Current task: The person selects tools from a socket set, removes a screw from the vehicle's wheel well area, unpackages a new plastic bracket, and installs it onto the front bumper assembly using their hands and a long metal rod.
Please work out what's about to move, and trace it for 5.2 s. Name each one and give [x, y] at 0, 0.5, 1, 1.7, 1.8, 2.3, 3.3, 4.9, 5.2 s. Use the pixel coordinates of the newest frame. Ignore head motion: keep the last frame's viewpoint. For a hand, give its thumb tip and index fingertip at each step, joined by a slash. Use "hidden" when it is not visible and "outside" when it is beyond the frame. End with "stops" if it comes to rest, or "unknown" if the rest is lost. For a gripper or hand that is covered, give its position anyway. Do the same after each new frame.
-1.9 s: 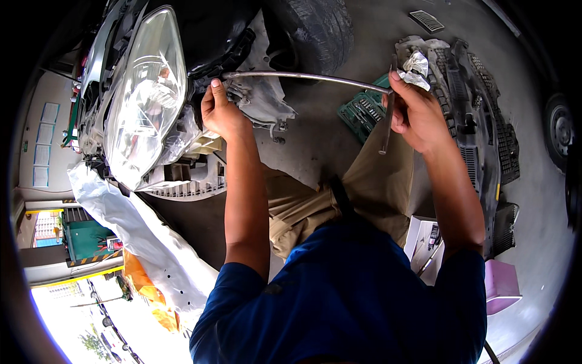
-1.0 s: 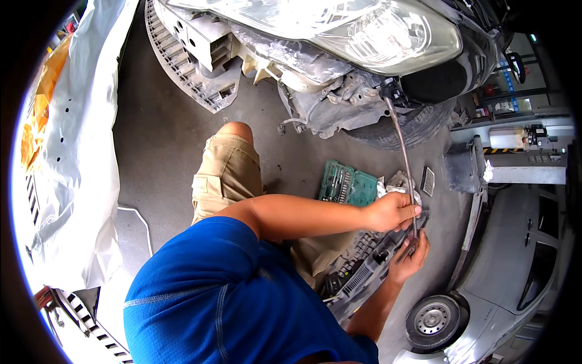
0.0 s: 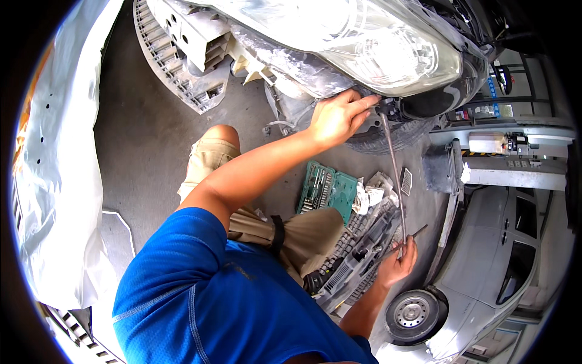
long metal T-handle socket wrench: [396, 173] [389, 165] [385, 169] [380, 180] [393, 184] [403, 202] [387, 178] [394, 183] [395, 189]
left hand: [367, 115]/[374, 100] [369, 109]/[371, 103] [366, 112]/[361, 98] [349, 107]/[345, 94] [348, 99]/[343, 84] [356, 88]/[349, 74] [360, 94]/[349, 77] [358, 97]/[359, 91] [365, 97]/[362, 100]
right hand: [401, 246]/[410, 238] [414, 235]/[409, 226] [399, 240]/[398, 230] [404, 221]/[388, 222] [410, 225]/[405, 216] [404, 228]/[392, 228] [399, 214]/[392, 205] [394, 234]/[413, 228] [396, 236]/[408, 232]

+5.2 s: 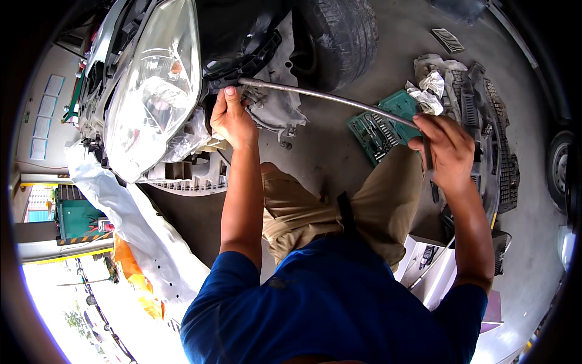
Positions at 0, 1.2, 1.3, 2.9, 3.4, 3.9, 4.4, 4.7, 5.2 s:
long metal T-handle socket wrench: [338, 99] [362, 125] [364, 131] [384, 141] [401, 154] [403, 130] [357, 98] [345, 93] [389, 105]
left hand: [229, 87]/[237, 86] [219, 85]/[232, 94] [222, 84]/[234, 88] [210, 86]/[227, 80] [207, 86]/[221, 79] [210, 84]/[222, 74] [209, 87]/[225, 81] [208, 89]/[227, 84] [209, 88]/[223, 75]
right hand: [414, 135]/[419, 117] [411, 123]/[401, 154] [405, 127]/[402, 132] [391, 130]/[386, 123] [375, 130]/[378, 113] [377, 115]/[378, 100] [382, 110]/[380, 101] [384, 107]/[382, 104] [376, 109]/[373, 104]

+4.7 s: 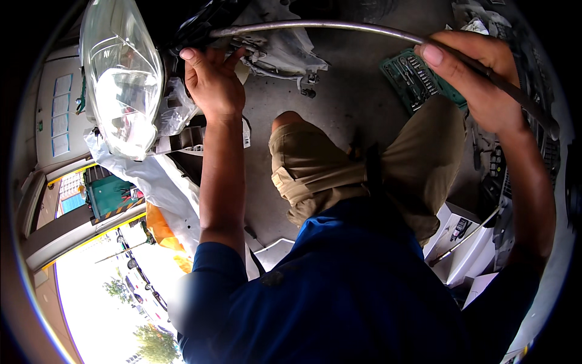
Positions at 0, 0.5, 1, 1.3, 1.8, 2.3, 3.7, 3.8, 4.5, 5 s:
long metal T-handle socket wrench: [346, 25] [454, 59] [447, 164] [445, 170] [441, 150] [460, 127] hidden hidden hidden hidden
left hand: [181, 55]/[207, 41] [181, 53]/[203, 32] [201, 43]/[197, 44] [208, 41]/[194, 36] [203, 42]/[183, 44] [206, 31]/[189, 37] [195, 31]/[195, 32] [198, 32]/[195, 34] [178, 49]/[200, 28] [187, 46]/[211, 39]
right hand: [427, 55]/[424, 49] [415, 56]/[409, 49] [486, 190]/[483, 187] [455, 184]/[453, 192] [452, 146]/[458, 142] outside outside/[244, 1] outside/[243, 4] outside/[241, 2] outside

